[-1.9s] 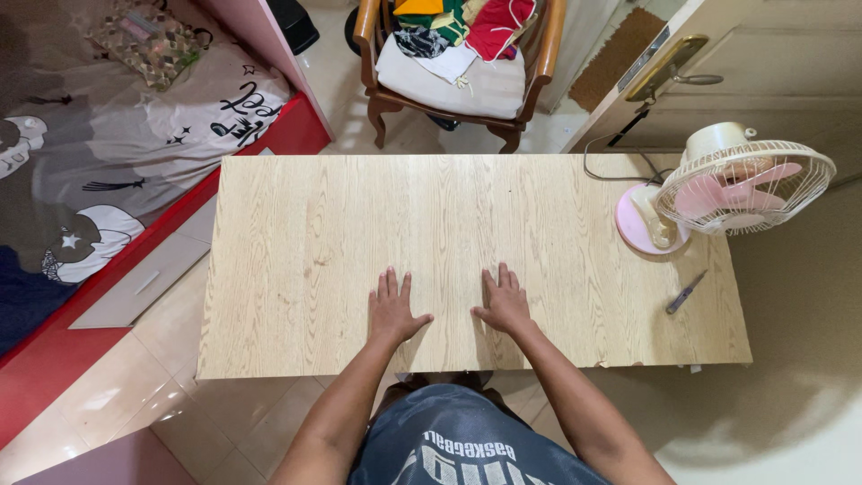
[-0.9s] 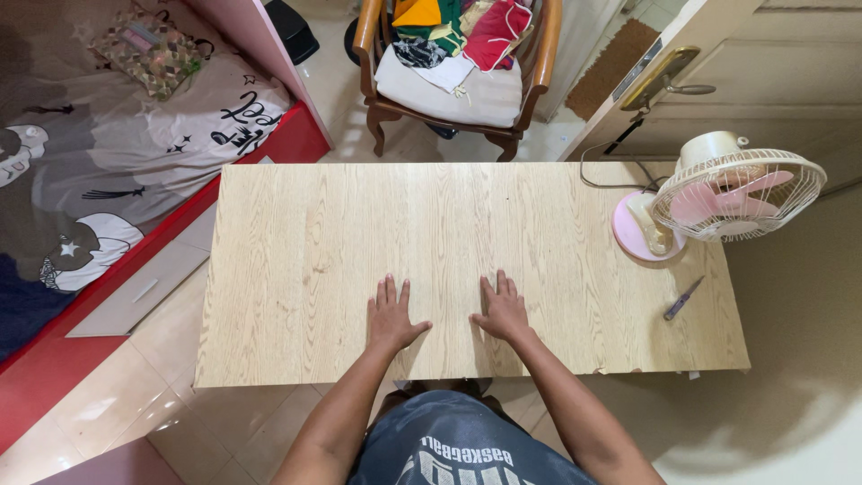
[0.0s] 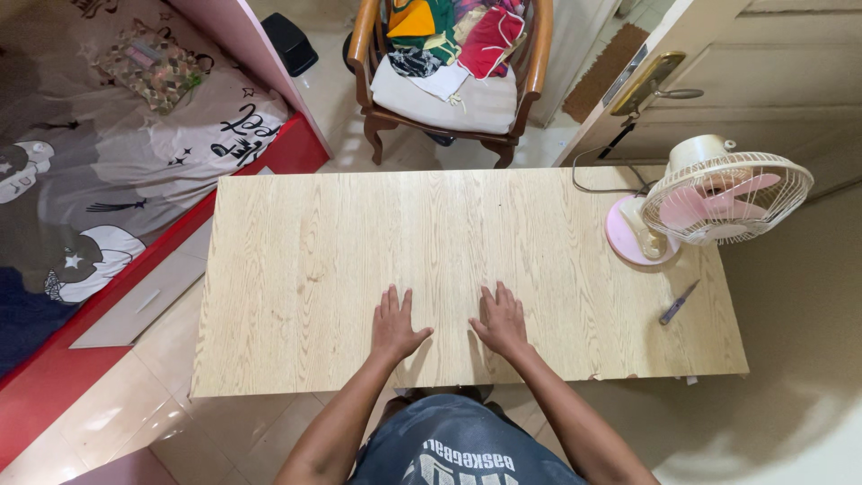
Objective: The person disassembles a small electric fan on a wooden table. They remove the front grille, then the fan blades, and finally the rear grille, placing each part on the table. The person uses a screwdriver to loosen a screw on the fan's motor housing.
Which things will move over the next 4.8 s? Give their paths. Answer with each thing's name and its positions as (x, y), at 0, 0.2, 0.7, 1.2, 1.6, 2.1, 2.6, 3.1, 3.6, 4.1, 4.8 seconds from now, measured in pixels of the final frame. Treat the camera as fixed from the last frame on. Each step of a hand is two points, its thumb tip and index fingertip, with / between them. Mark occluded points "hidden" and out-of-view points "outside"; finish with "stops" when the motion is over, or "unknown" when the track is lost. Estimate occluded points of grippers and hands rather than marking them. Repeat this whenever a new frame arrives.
small pink and cream desk fan: (707, 201) (707, 201) (707, 201) (707, 201) (707, 201) (724, 203) (727, 203) (723, 204) (665, 216) (542, 233) (437, 246)
left hand: (431, 332)/(406, 289) (447, 337)/(422, 296) (508, 334)/(482, 292) (585, 327)/(559, 269) (669, 292)/(635, 225) (732, 234)/(684, 171) (746, 233)/(687, 166) (736, 229)/(687, 171) (676, 251)/(628, 194) (533, 278)/(496, 216) (414, 292)/(376, 234)
right hand: (472, 322)/(487, 286) (483, 326)/(500, 294) (542, 332)/(569, 306) (612, 329)/(648, 314) (727, 301)/(762, 290) (784, 235)/(822, 217) (767, 232)/(813, 201) (771, 230)/(814, 196) (716, 251)/(763, 207) (577, 274)/(628, 229) (460, 287)/(505, 240)

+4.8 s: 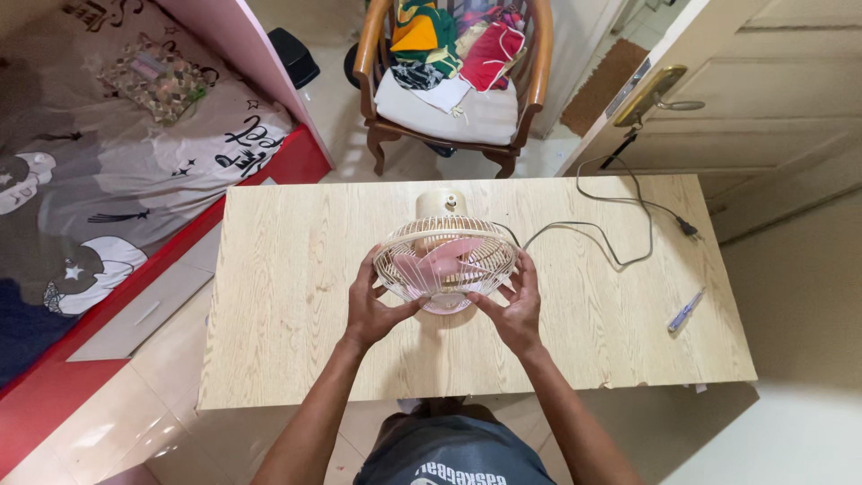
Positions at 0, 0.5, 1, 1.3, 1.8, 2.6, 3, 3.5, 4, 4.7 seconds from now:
small pink and cream desk fan: (444, 253) (431, 246) (427, 237) (425, 235) (425, 233) stops
dark power cord with plug: (614, 226) (614, 226) (614, 226) (614, 226) (614, 226) (614, 226) (614, 226) (614, 226) (614, 226) (588, 226)
left hand: (425, 300)/(386, 243) (411, 287)/(370, 232) (406, 274)/(366, 218) (405, 273)/(364, 217) (404, 272)/(366, 218) (423, 301)/(397, 268) (484, 323)/(476, 287) (586, 305)/(581, 272) (630, 263)/(630, 234) (638, 198)/(652, 182)
right hand: (470, 295)/(513, 247) (454, 282)/(494, 236) (446, 270)/(487, 229) (445, 268)/(488, 225) (446, 267)/(488, 226) (479, 278)/(514, 246) (531, 302)/(558, 283) (615, 311)/(640, 299) (653, 278)/(681, 267) (661, 222)/(705, 201)

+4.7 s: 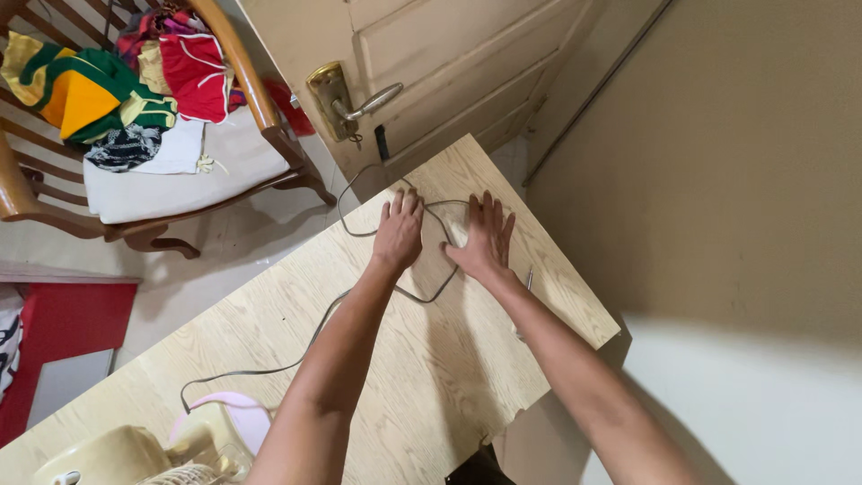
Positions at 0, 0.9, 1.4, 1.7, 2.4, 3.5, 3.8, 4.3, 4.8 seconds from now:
dark power cord with plug: (411, 236) (389, 269) (331, 339) (315, 357) (294, 369) stops
small blue screwdriver: (528, 280) (528, 280) (528, 280) (528, 280) (528, 280) (528, 280) (528, 280) (516, 314) (523, 313)
left hand: (412, 228)/(418, 197) (402, 248)/(407, 245) (347, 334)/(352, 323) (343, 337)/(342, 339) (331, 349)/(332, 347) (437, 396)/(447, 376) (484, 340)/(499, 326) (515, 300)/(527, 294) (515, 301)/(516, 302)
right hand: (445, 248)/(476, 197) (448, 266)/(449, 261) (389, 354)/(392, 343) (368, 391)/(372, 383) (339, 410)/(350, 391) (477, 421)/(493, 406) (516, 380)/(530, 367) (527, 339)/(539, 332) (539, 335)/(543, 327)

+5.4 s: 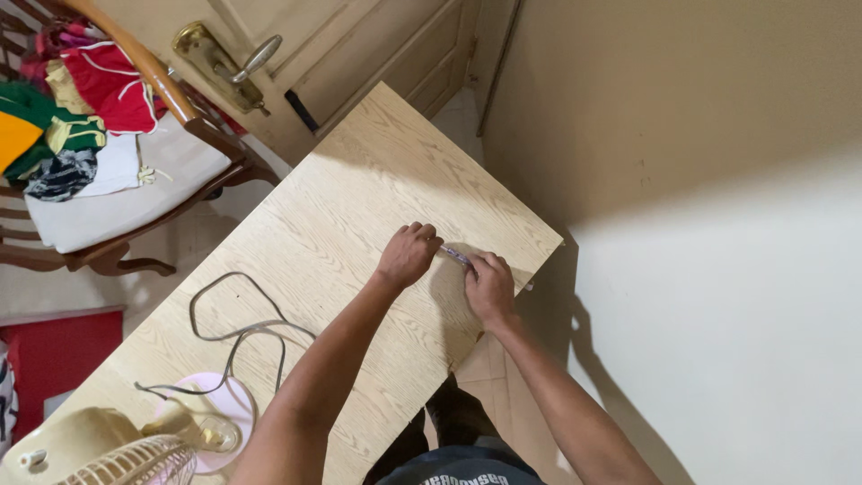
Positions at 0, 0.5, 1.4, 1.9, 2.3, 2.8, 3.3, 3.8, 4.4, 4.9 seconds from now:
small blue screwdriver: (453, 253) (410, 298) (355, 384) (346, 386) (348, 388) (351, 385) (348, 390) (339, 400) stops
left hand: (434, 246)/(438, 244) (384, 298)/(390, 297) (319, 389)/(329, 385) (320, 412)/(325, 409) (330, 413)/(333, 411) (333, 411)/(333, 407) (328, 419)/(325, 412) outside/(257, 482) outside outside
right hand: (467, 268)/(469, 255) (423, 312)/(421, 300) (363, 404)/(362, 390) (353, 395)/(346, 387) (352, 394)/(343, 388) (357, 393)/(347, 386) (356, 400)/(345, 384) (320, 443)/(316, 414) (218, 481)/(207, 457) outside/(150, 456)

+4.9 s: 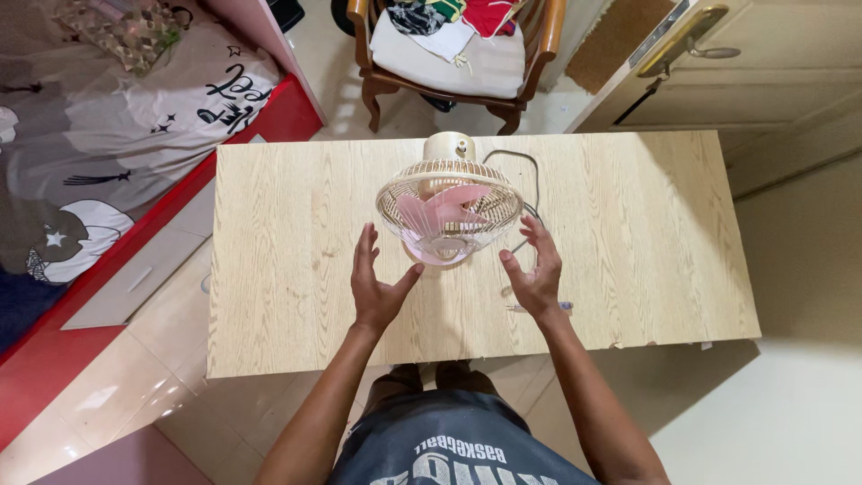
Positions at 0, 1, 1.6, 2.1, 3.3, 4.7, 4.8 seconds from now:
left hand: (422, 267)/(367, 224) (428, 247)/(374, 194) (430, 236)/(388, 185) (432, 204)/(399, 186) (428, 188)/(400, 198) (426, 193)/(385, 180) (424, 192)/(388, 179)
right hand: (502, 251)/(528, 217) (488, 236)/(510, 184) (483, 232)/(507, 180) (493, 194)/(514, 165) (482, 177)/(498, 180) (487, 180)/(510, 176) (486, 179)/(509, 174)

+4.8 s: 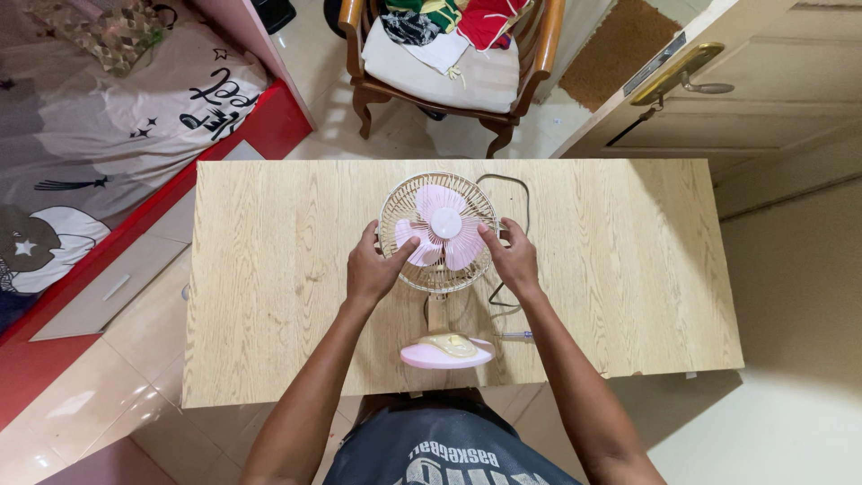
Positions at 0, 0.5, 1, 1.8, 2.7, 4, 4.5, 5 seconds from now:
left hand: (416, 243)/(378, 221) (412, 245)/(374, 220) (415, 224)/(385, 205) (465, 195)/(453, 179) (469, 201)/(461, 184) (390, 203)/(389, 195) (393, 211)/(384, 203) (424, 257)/(382, 216)
right hand: (481, 228)/(505, 218) (492, 226)/(511, 222) (500, 210)/(500, 209) (481, 180)/(479, 186) (475, 183)/(473, 189) (484, 188)/(480, 189) (485, 198)/(484, 195) (484, 228)/(500, 216)

